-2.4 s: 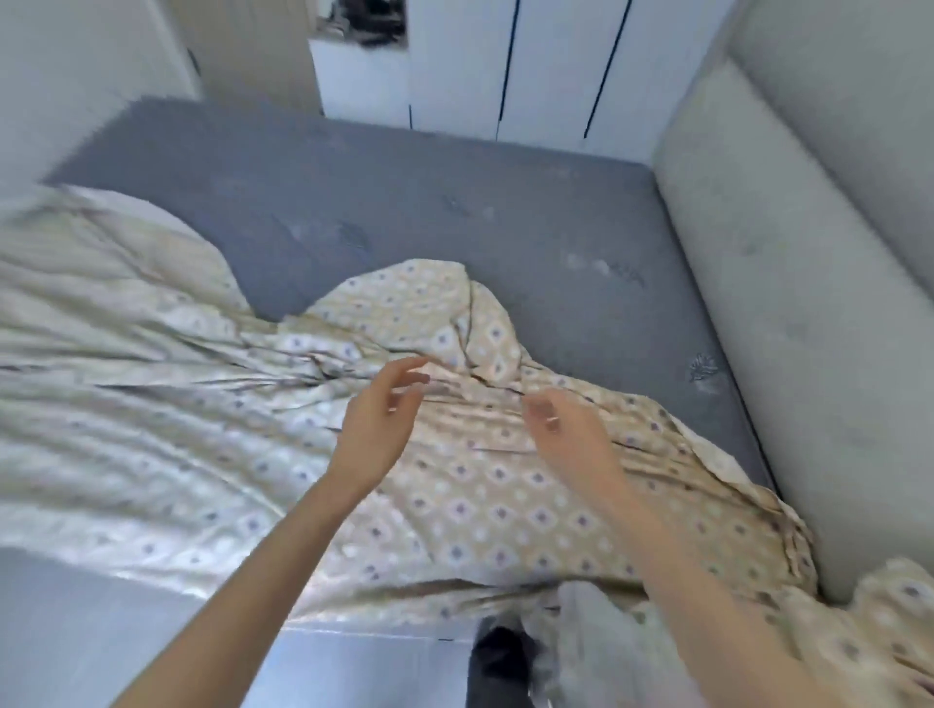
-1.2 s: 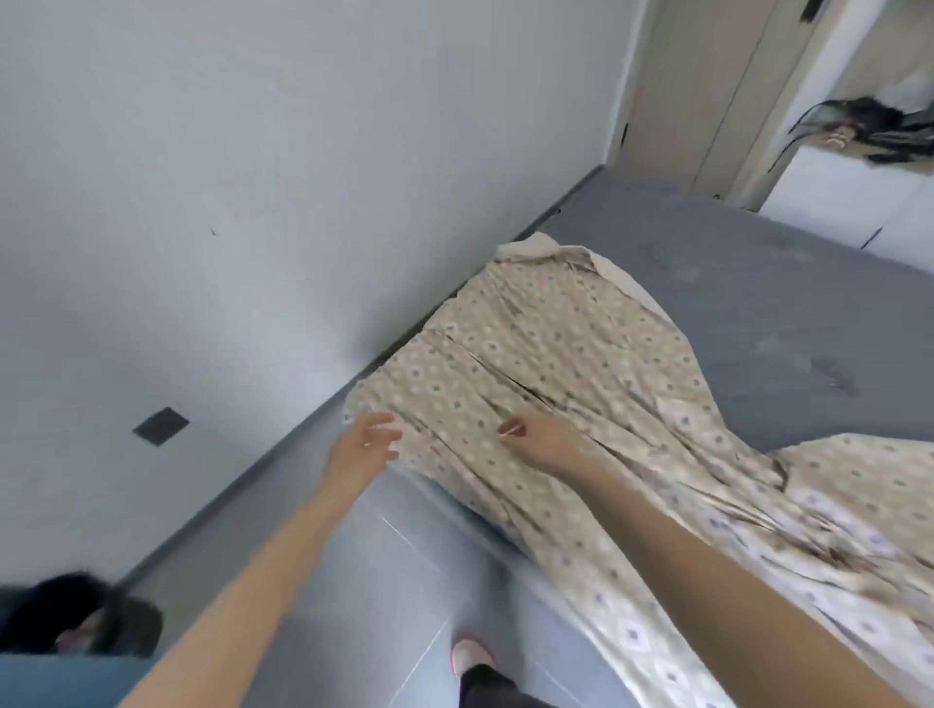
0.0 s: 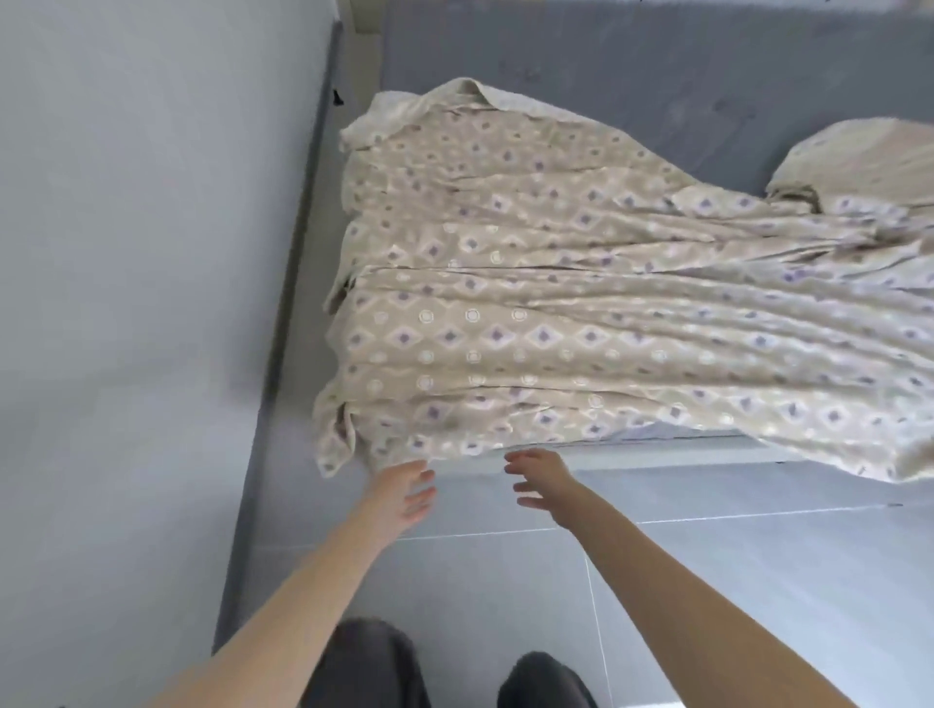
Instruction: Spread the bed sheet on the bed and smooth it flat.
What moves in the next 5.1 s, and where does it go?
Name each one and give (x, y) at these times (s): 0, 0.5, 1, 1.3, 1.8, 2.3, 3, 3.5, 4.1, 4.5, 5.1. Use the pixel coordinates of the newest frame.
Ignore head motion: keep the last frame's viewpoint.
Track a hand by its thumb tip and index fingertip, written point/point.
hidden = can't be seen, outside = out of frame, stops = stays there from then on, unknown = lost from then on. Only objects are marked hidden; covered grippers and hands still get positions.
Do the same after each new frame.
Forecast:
beige patterned bed sheet: (628, 285) (585, 278) (580, 286) (566, 305) (531, 319) (552, 328) (549, 321) (545, 325) (553, 312) (665, 271) (665, 271)
left hand: (429, 469)/(430, 468) (464, 446)/(456, 458) (440, 435)/(442, 443) (414, 458)/(420, 454) (373, 512)/(378, 515) (387, 439)/(349, 413) (346, 415)/(344, 412) (332, 403)/(331, 402) (345, 405)/(353, 390) (325, 341)/(331, 322) outside
right hand: (514, 466)/(503, 460) (506, 433)/(525, 436) (500, 459)/(506, 456) (475, 491)/(478, 485) (454, 491)/(455, 508) (477, 468)/(469, 469) (451, 416)/(452, 394) (432, 418)/(431, 387) (430, 414)/(435, 385) (466, 370)/(457, 339) (600, 76)/(585, 61)

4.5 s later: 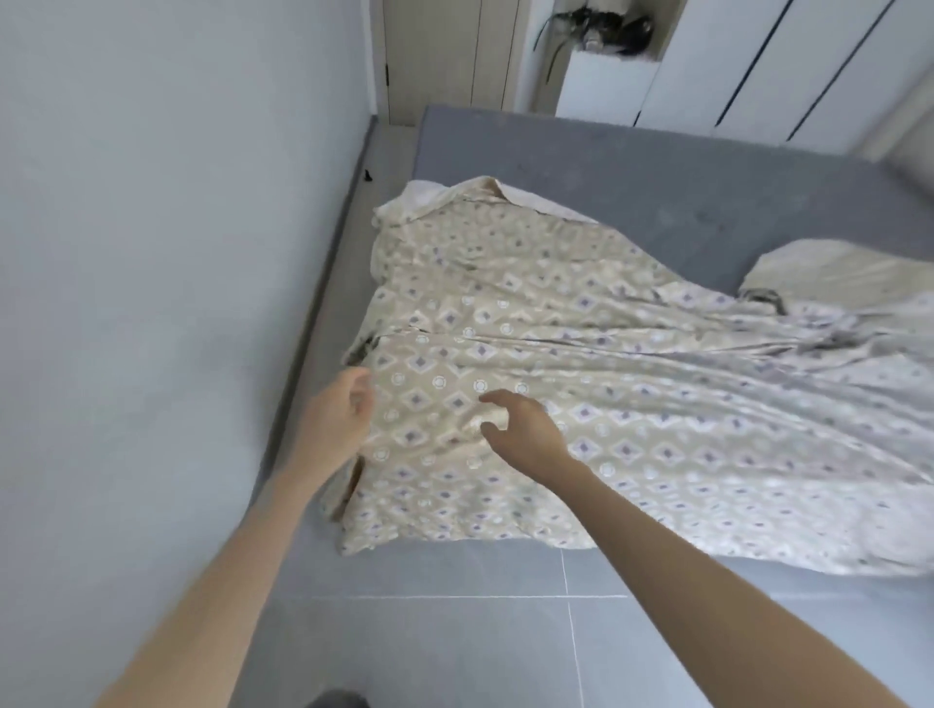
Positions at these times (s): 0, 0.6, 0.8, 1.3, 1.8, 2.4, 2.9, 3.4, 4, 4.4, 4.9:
beige patterned bed sheet: (628, 380) (628, 380) (628, 380) (628, 380) (628, 380) (628, 380) (628, 380) (553, 318) (557, 334) (558, 347) (582, 334)
left hand: (372, 386)/(376, 371) (414, 109)/(439, 98) (390, 70)/(419, 61) (378, 151)/(397, 157) (442, 241)/(451, 257) (502, 329)/(507, 347) (461, 359)/(481, 370) (420, 364)/(426, 367) (418, 384)/(413, 374) (414, 381)/(412, 372) (447, 352)/(458, 359)
right hand: (486, 421)/(479, 394) (614, 225)/(602, 209) (598, 195)/(587, 185) (495, 201)/(493, 202) (517, 313)/(514, 315) (497, 428)/(498, 428) (397, 443)/(403, 452) (362, 449)/(362, 452) (335, 480)/(343, 474) (377, 447)/(406, 471) (404, 425)/(424, 442)

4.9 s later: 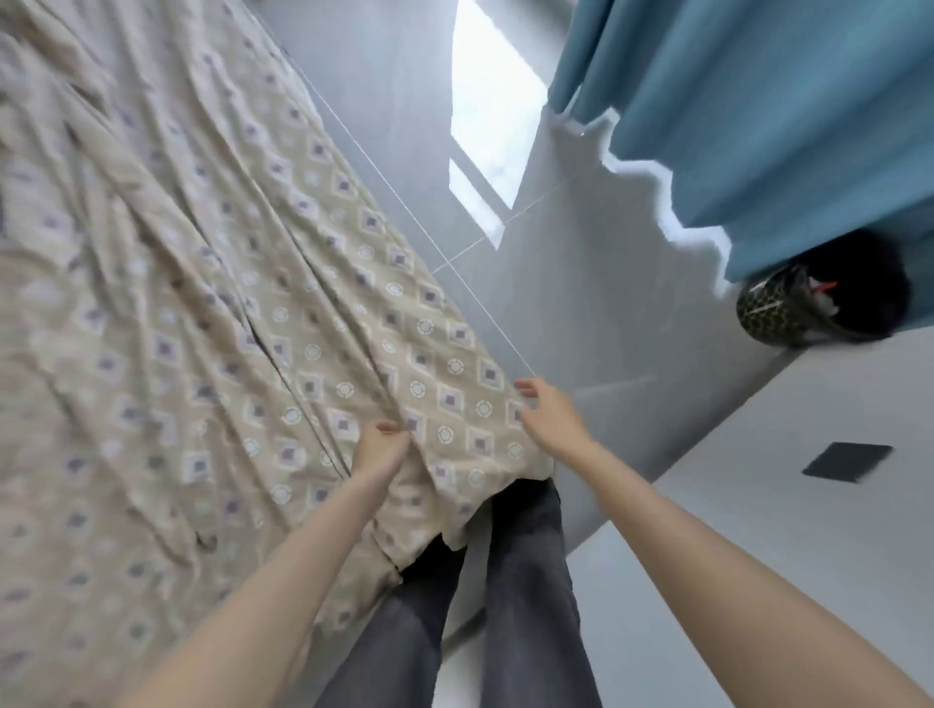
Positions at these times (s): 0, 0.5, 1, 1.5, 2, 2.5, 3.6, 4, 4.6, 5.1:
beige patterned bed sheet: (212, 336) (167, 302) (167, 302) (167, 302) (167, 302) (160, 333) outside outside outside outside
left hand: (405, 437)/(394, 426) (217, 447)/(216, 436) outside outside outside outside outside outside outside outside
right hand: (525, 407)/(514, 383) (364, 370)/(338, 352) (72, 584)/(63, 579) outside outside outside outside outside unknown

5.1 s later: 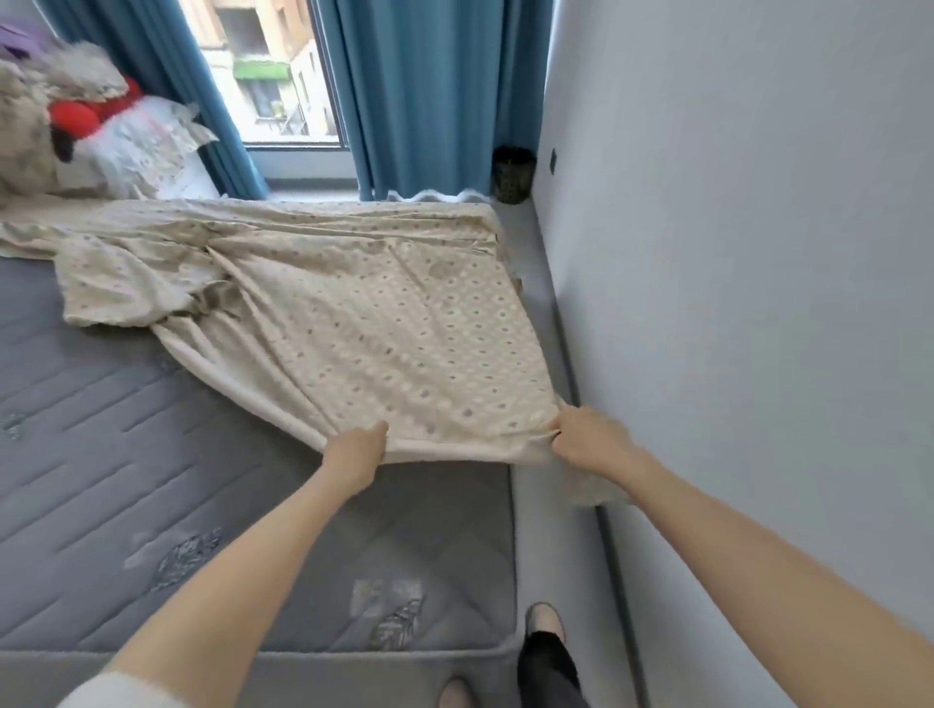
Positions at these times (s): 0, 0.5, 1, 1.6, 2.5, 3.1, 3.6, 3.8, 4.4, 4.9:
beige patterned bed sheet: (350, 307) (349, 342) (350, 376) (342, 407) (339, 443) (315, 449) (323, 453) (323, 449) (346, 477) (357, 525)
left hand: (361, 450)/(375, 434) (357, 588)/(348, 545) (347, 707)/(340, 706) outside outside outside outside outside outside outside
right hand: (567, 437)/(562, 450) (565, 573)/(578, 542) (610, 691)/(592, 646) outside outside outside outside outside outside outside

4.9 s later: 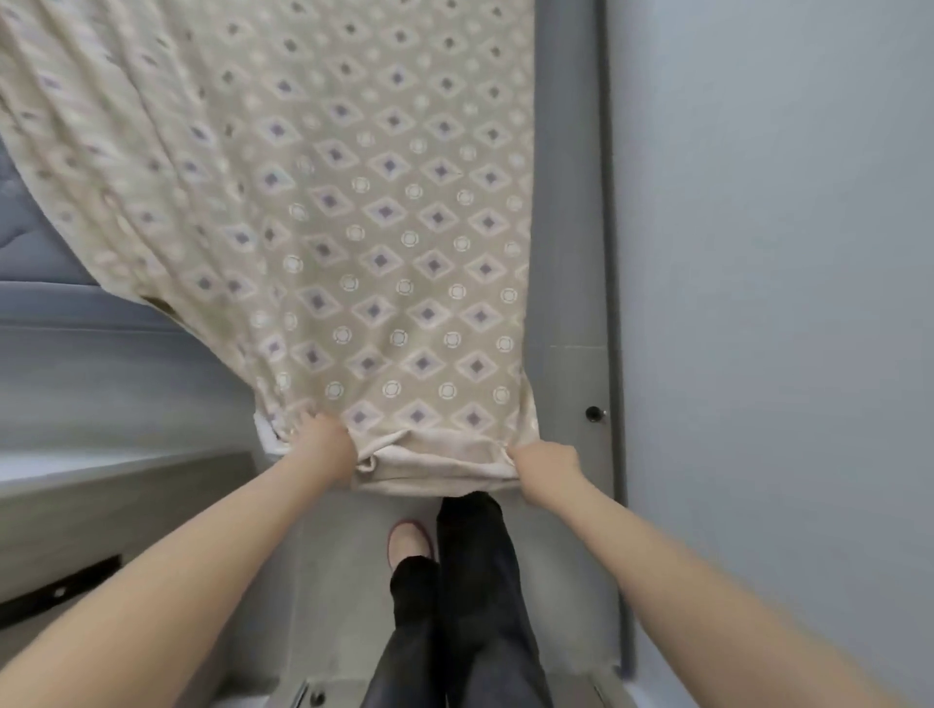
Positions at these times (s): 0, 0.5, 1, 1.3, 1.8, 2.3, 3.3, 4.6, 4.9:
beige patterned bed sheet: (321, 182) (324, 206) (355, 240) outside outside outside outside outside outside
left hand: (340, 459)/(337, 447) (351, 456)/(348, 441) (368, 434)/(378, 413) (376, 425)/(383, 407) (324, 316)/(340, 295) outside outside outside outside
right hand: (541, 475)/(504, 446) (531, 471)/(507, 439) (522, 429)/(510, 414) (510, 425)/(504, 403) (480, 330)/(476, 310) (319, 89)/(303, 66) outside outside outside

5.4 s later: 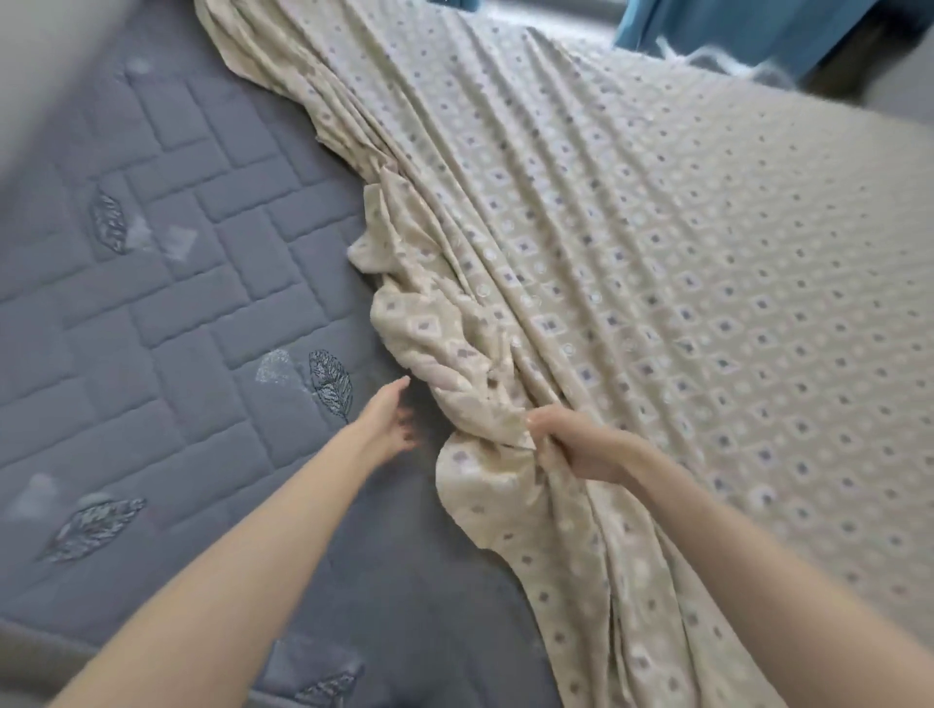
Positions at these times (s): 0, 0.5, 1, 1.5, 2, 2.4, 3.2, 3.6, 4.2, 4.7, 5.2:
beige patterned bed sheet: (657, 299) (701, 324) (639, 319) (542, 349) (502, 312) (465, 330) (369, 359) (296, 335) (249, 312) (250, 313) (269, 337)
left hand: (419, 377)/(432, 391) (423, 366)/(433, 375) (210, 325)/(173, 333) outside outside outside outside outside outside outside outside
right hand: (533, 453)/(543, 443) (576, 449)/(552, 462) (430, 451)/(451, 475) (148, 503)/(178, 449) (86, 446)/(116, 438) outside/(72, 453) outside outside outside outside outside

